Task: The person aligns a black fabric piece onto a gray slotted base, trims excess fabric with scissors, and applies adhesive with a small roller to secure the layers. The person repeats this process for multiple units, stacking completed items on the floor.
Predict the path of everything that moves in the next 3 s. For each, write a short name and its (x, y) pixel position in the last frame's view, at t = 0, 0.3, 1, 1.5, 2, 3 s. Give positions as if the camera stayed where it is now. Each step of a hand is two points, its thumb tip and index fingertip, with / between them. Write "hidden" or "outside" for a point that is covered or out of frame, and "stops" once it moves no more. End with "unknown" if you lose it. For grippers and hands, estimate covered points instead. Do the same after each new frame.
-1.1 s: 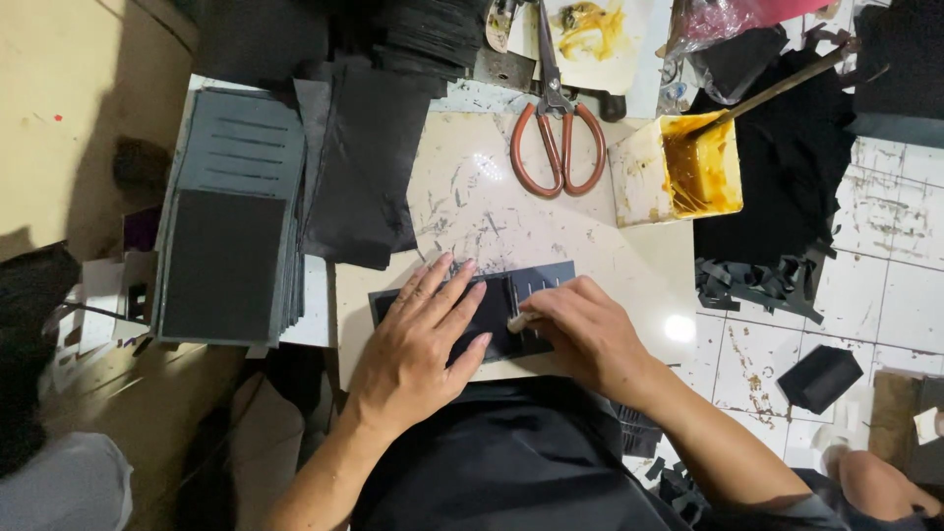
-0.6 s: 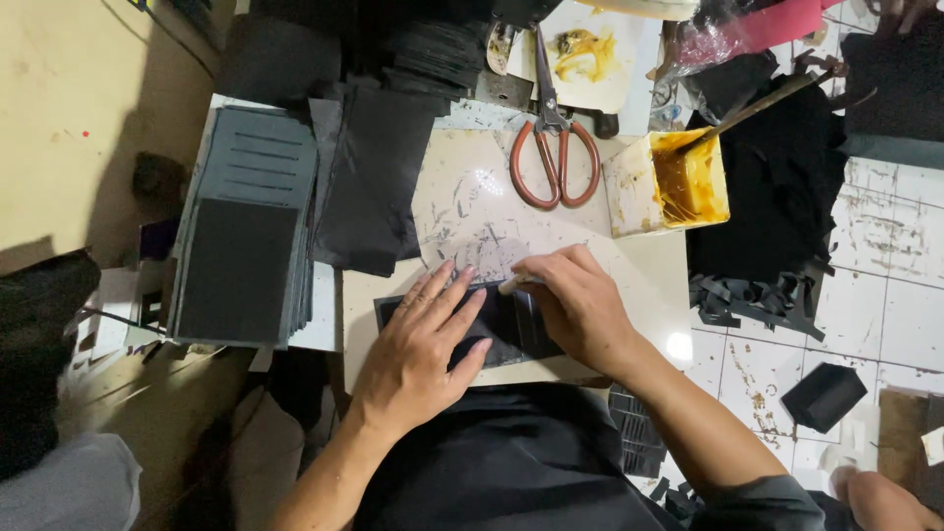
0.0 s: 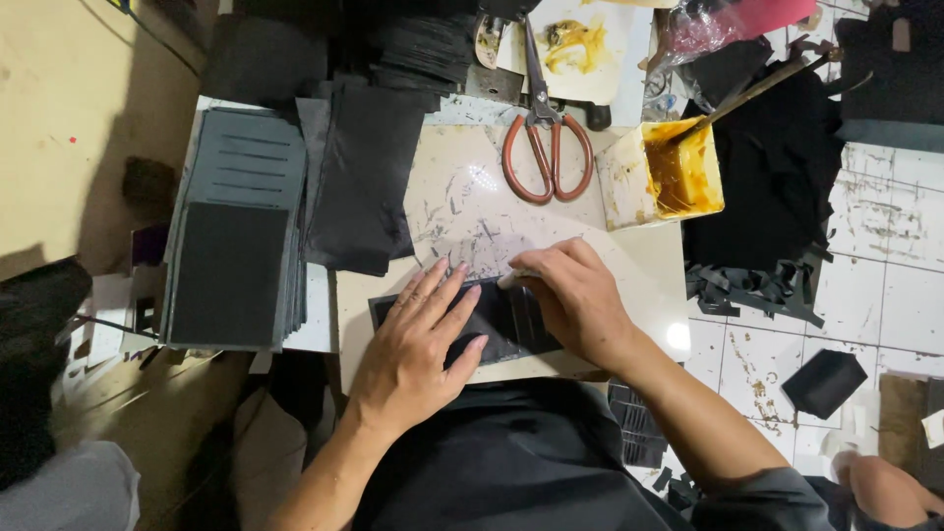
gray slotted panel with black fabric: (478, 323) (474, 320) (472, 320) (475, 320) (474, 319) (504, 315)
small white adhesive applicator: (510, 279) (516, 346) (518, 353) (516, 356) (524, 352) (741, 205)
right hand: (523, 275)/(509, 263) (524, 343)/(509, 339) (526, 347)/(512, 342) (518, 350)/(509, 345) (532, 341)/(520, 341) (756, 217)/(768, 188)

